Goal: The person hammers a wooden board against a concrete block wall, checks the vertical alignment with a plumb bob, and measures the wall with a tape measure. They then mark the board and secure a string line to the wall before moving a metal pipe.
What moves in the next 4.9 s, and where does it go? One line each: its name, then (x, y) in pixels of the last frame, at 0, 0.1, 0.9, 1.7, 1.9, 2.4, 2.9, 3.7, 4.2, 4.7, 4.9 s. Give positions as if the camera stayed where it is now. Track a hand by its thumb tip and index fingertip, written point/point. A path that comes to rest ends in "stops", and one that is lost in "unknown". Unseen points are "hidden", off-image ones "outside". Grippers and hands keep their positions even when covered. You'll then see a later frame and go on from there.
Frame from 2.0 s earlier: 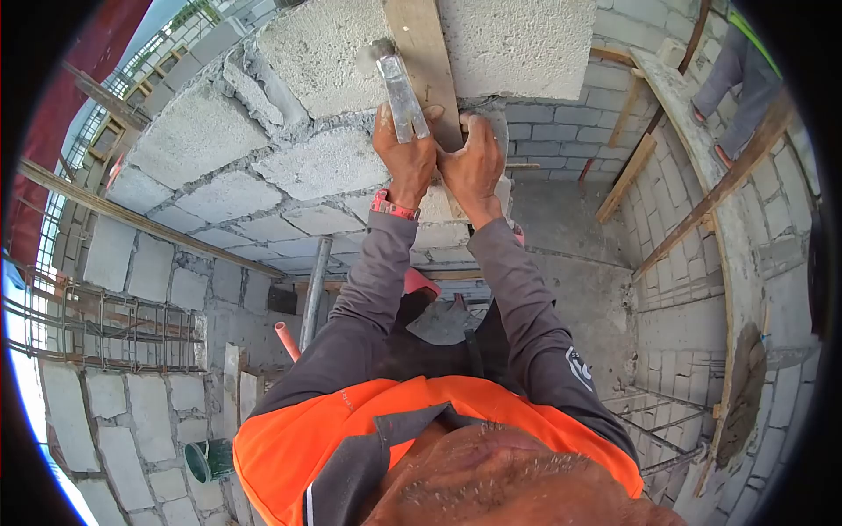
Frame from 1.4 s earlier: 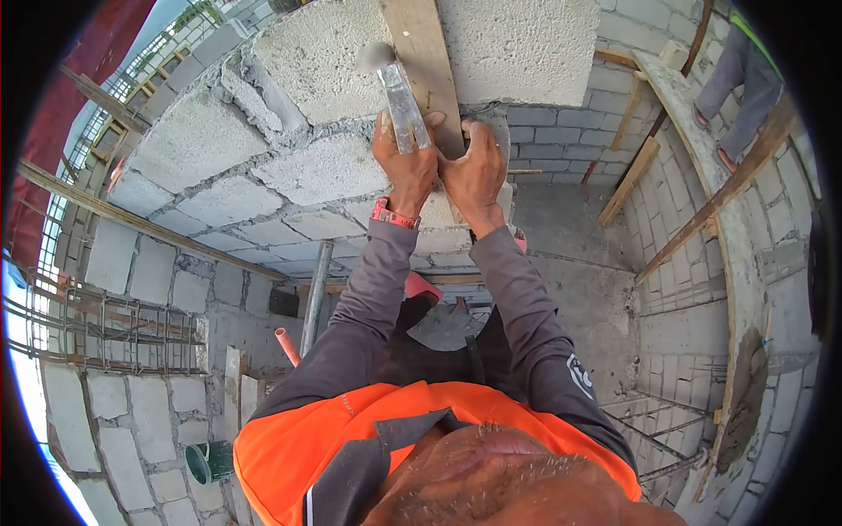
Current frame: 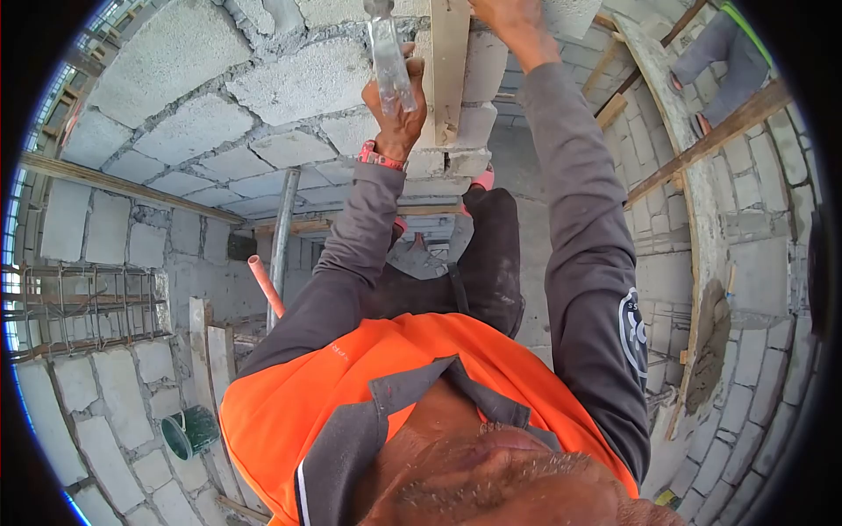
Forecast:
claw hammer with yellow handle: (389, 63) (378, 149) (406, 127) (426, 201) (429, 81) (423, 82) (431, 81) (430, 110) (418, 73) (385, 178) (386, 198)
left hand: (415, 56)/(414, 56) (402, 132)/(401, 133) (402, 154)/(407, 153) (435, 165)/(419, 144) (435, 97)/(421, 97) (430, 101)/(416, 104) (439, 95)/(416, 103) (443, 123)/(417, 108) (423, 90)/(406, 92) (392, 188)/(391, 204) (390, 209)/(389, 226)
right hand: outside outside outside outside outside outside outside outside outside outside (457, 77)/(479, 69)

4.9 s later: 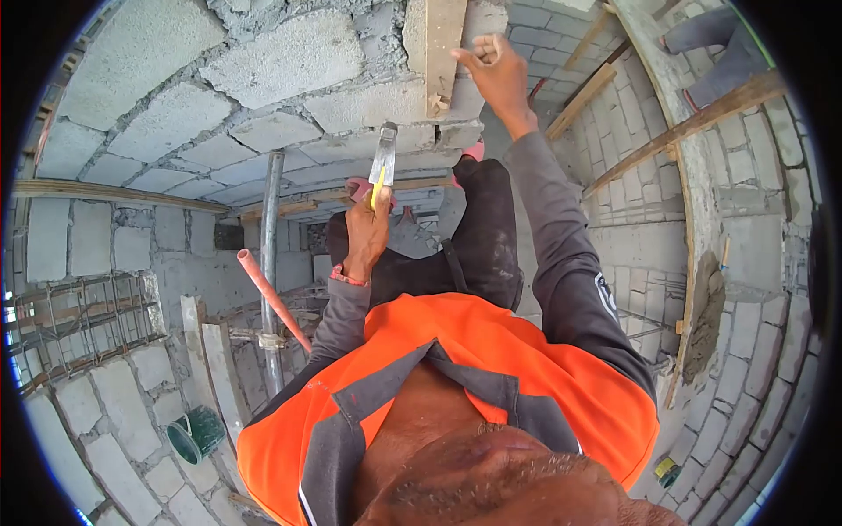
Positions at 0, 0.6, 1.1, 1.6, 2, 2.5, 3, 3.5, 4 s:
claw hammer with yellow handle: (380, 178) (403, 163) (419, 172) (363, 176) (391, 174) (401, 167) (413, 151) (402, 226) (381, 260)
left hand: (385, 189)/(384, 206) (409, 177)/(389, 169) (421, 186)/(393, 165) (369, 185)/(354, 178) (397, 187)/(374, 170) (405, 181)/(377, 164) (418, 167)/(384, 156) (411, 238)/(386, 238) (384, 270)/(369, 282)
right hand: (454, 47)/(477, 39) (434, 51)/(462, 42) (441, 50)/(466, 41) (479, 67)/(505, 57) (457, 90)/(490, 61) (451, 74)/(501, 54) (449, 76)/(497, 54) stops

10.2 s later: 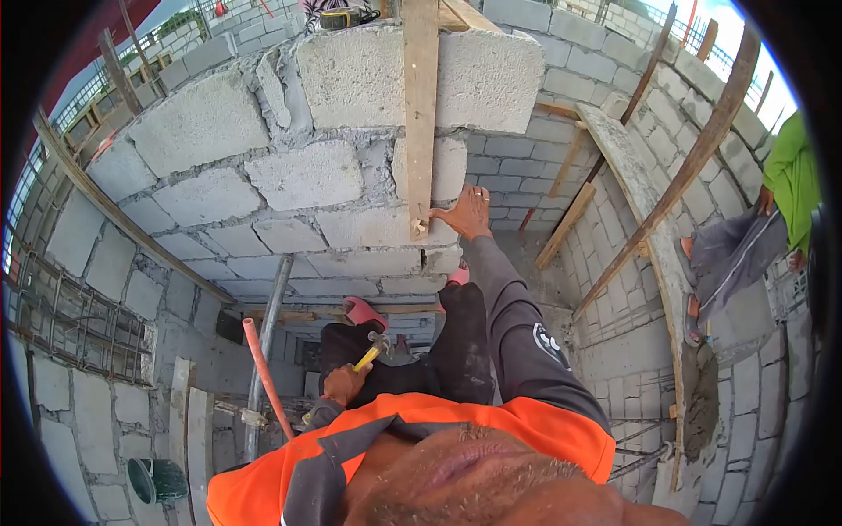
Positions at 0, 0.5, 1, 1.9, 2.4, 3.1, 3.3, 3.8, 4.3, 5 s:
claw hammer with yellow handle: (367, 358) (366, 360) (364, 358) (366, 358) (367, 358) (369, 360) (367, 357) (257, 372) (194, 414) (192, 416)
left hand: (370, 364)/(351, 374) (367, 367)/(351, 376) (364, 367)/(349, 375) (368, 365)/(350, 374) (368, 365)/(350, 374) (368, 365)/(351, 373) (364, 365)/(350, 375) (244, 390)/(261, 393) (196, 414)/(198, 421) (192, 403)/(190, 415)

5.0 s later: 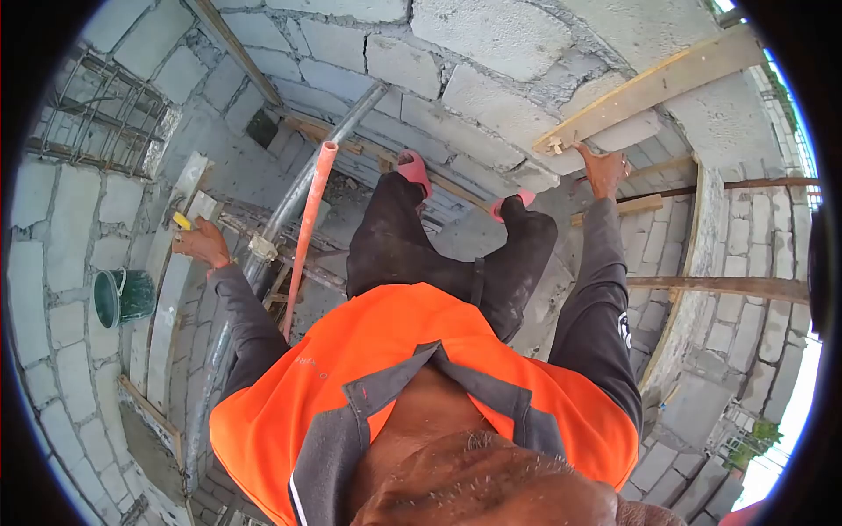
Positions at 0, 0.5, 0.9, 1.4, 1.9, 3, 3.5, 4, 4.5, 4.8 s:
left hand: (198, 217)/(189, 231) (363, 243)/(363, 236) unknown

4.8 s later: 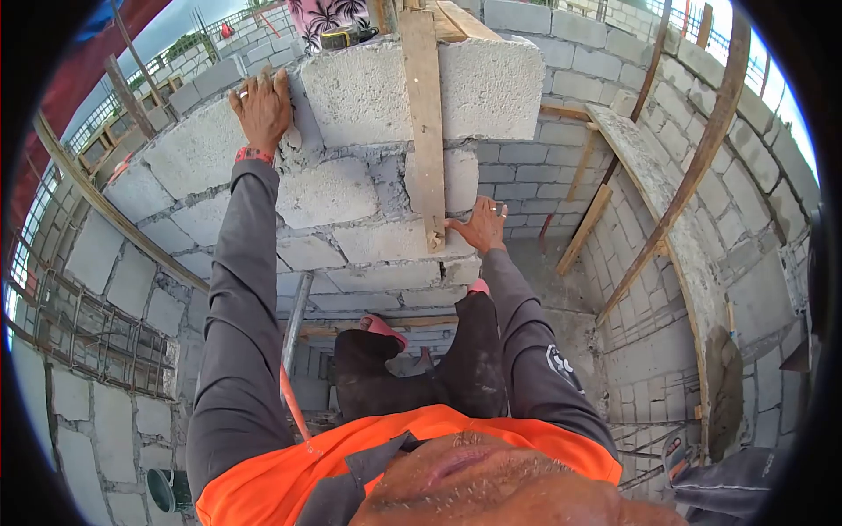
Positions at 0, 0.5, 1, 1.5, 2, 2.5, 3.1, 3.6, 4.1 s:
plumb bob line with wooden spool: hidden hidden hidden hidden hidden hidden (778, 157) (544, 114) (535, 208)
left hand: (286, 80)/(270, 66) (283, 77)/(270, 65) (275, 63)/(262, 54) outside (267, 44)/(257, 38) (280, 70)/(274, 65) (461, 140)/(457, 97) (420, 202)/(434, 223) (374, 201)/(387, 215)
right hand: (445, 221)/(480, 200) (448, 222)/(480, 199) (447, 222)/(478, 200) (444, 223)/(478, 201) (547, 233)/(562, 221) unknown

